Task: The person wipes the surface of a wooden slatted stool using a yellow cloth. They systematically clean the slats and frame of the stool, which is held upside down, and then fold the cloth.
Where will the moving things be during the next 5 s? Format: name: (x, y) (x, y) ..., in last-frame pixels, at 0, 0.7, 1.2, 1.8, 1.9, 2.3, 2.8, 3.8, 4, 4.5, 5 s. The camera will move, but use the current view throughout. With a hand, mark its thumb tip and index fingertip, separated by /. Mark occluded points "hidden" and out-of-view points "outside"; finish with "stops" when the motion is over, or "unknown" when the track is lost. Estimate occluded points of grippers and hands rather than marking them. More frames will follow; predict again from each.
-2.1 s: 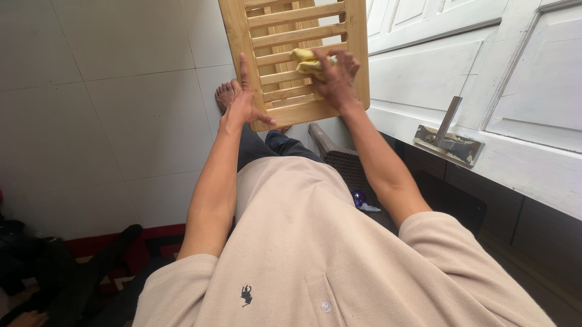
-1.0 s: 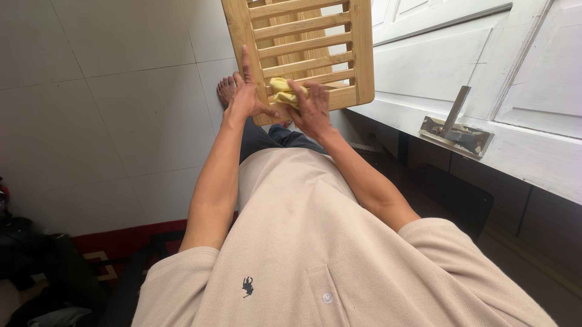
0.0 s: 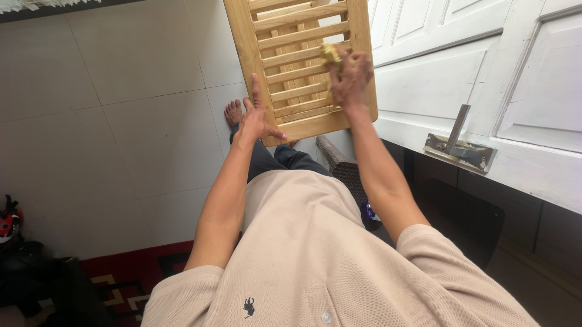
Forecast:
yellow cloth: (334, 59) (281, 81) (357, 51) (313, 52) (300, 54) (264, 65) (265, 63) (343, 16) (308, 29) (246, 39) (304, 10)
left hand: (283, 142)/(251, 76) (282, 141)/(249, 76) (284, 142)/(251, 77) (283, 141)/(249, 77) (284, 140)/(249, 76) (285, 137)/(250, 76) (277, 113)/(245, 67) (279, 60)/(233, 42) (280, 60)/(232, 43) (269, 70)/(238, 48) (278, 60)/(233, 42)
right hand: (331, 66)/(338, 51) (282, 94)/(279, 74) (355, 58)/(364, 40) (312, 61)/(322, 45) (296, 64)/(307, 47) (258, 73)/(267, 53) (268, 79)/(265, 52) (337, 28)/outside (307, 42)/(311, 15) (249, 55)/(241, 26) (305, 19)/(304, 5)

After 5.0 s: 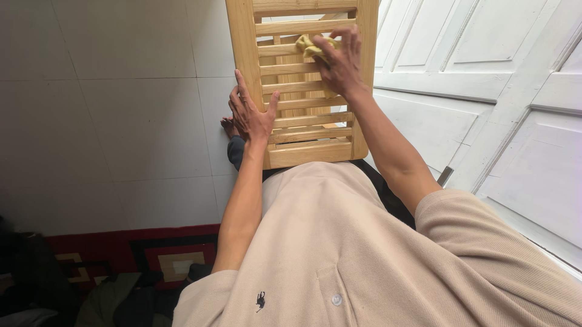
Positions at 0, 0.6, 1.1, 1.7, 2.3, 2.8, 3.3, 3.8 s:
yellow cloth: (314, 47) (346, 19) (240, 19) outside (363, 63) (354, 103) (360, 15) (357, 29)
left hand: (280, 95)/(236, 73) (300, 74)/(271, 43) (291, 70)/(255, 46) (290, 70)/(276, 39) (292, 70)/(280, 39) (303, 72)/(287, 39) (300, 72)/(288, 39) (306, 69)/(289, 41)
right hand: (313, 55)/(315, 43) (341, 29)/(351, 2) (247, 40)/(231, 10) outside (358, 67)/(372, 45) (346, 112)/(363, 88) (355, 15)/(372, 0) (350, 37)/(362, 23)

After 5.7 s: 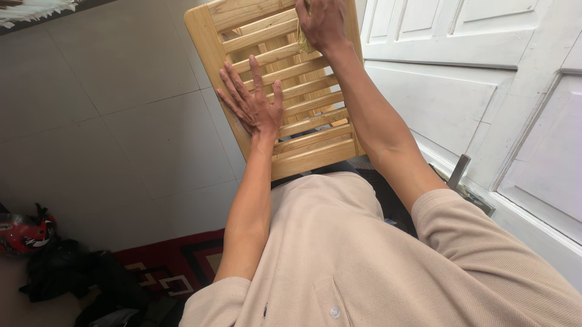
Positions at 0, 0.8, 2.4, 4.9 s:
yellow cloth: (302, 29) (318, 131) (269, 41) hidden
left hand: (277, 81)/(252, 57) (276, 82)/(251, 61) (273, 82)/(242, 60) (238, 92)/(203, 78)
right hand: (298, 0)/outside (311, 146)/(320, 118) (266, 49)/(270, 27) unknown

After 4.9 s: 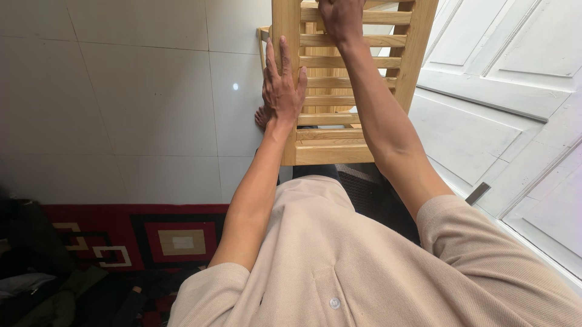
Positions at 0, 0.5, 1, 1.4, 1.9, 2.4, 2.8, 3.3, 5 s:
yellow cloth: hidden (308, 69) (286, 156) (296, 90) (293, 98) (290, 105) (287, 110) (294, 153) (315, 34)
left hand: (304, 67)/(281, 39) (286, 69)/(280, 41) (289, 73)/(277, 46) (273, 78)/(274, 54) (255, 72)/(270, 55) (252, 67)/(275, 58) (261, 69)/(275, 54) (291, 86)/(276, 63) (294, 83)/(277, 59)

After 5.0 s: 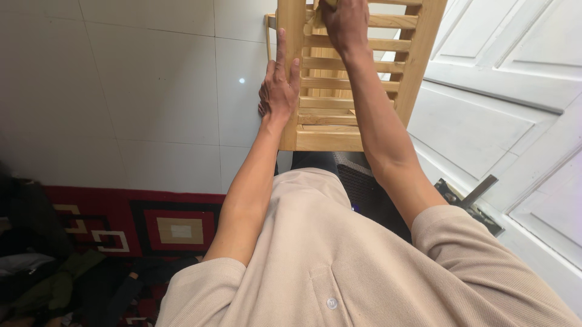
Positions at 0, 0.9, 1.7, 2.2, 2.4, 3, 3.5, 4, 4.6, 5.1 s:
yellow cloth: (320, 9) (341, 141) (367, 21) (371, 24) (372, 25) (376, 27) (384, 114) (388, 119) (405, 32) hidden
left hand: (296, 60)/(279, 32) (337, 72)/(335, 41) (339, 74)/(346, 38) (336, 73)/(342, 37) (336, 74)/(342, 38) (339, 76)/(348, 42) (354, 71)/(360, 39) (383, 66)/(391, 31) (383, 63)/(389, 27) (382, 62)/(389, 25)
right hand: (324, 8)/(331, 0) (334, 153)/(345, 128) (364, 25)/(380, 2) unknown

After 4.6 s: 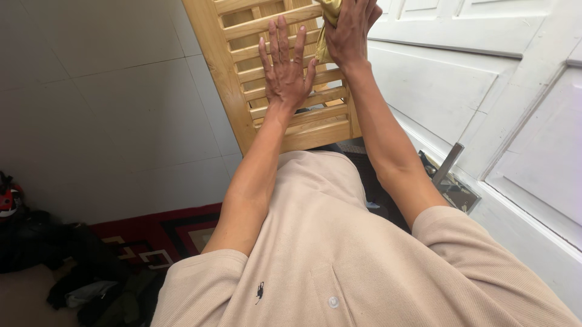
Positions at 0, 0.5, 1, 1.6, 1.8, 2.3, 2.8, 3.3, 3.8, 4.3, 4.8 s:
yellow cloth: (328, 20) hidden hidden (350, 98) (358, 129) (348, 138) (274, 134) (289, 120) (209, 110) (178, 116) (241, 84)
left hand: (314, 59)/(302, 26) (313, 58)/(301, 24) (313, 59)/(302, 26) (315, 58)/(304, 27) (315, 61)/(304, 29) (295, 126)/(285, 90) (259, 117)/(279, 118) (270, 128)/(271, 113) (165, 119)/(182, 94) (143, 99)/(152, 87) (219, 80)/(245, 46)

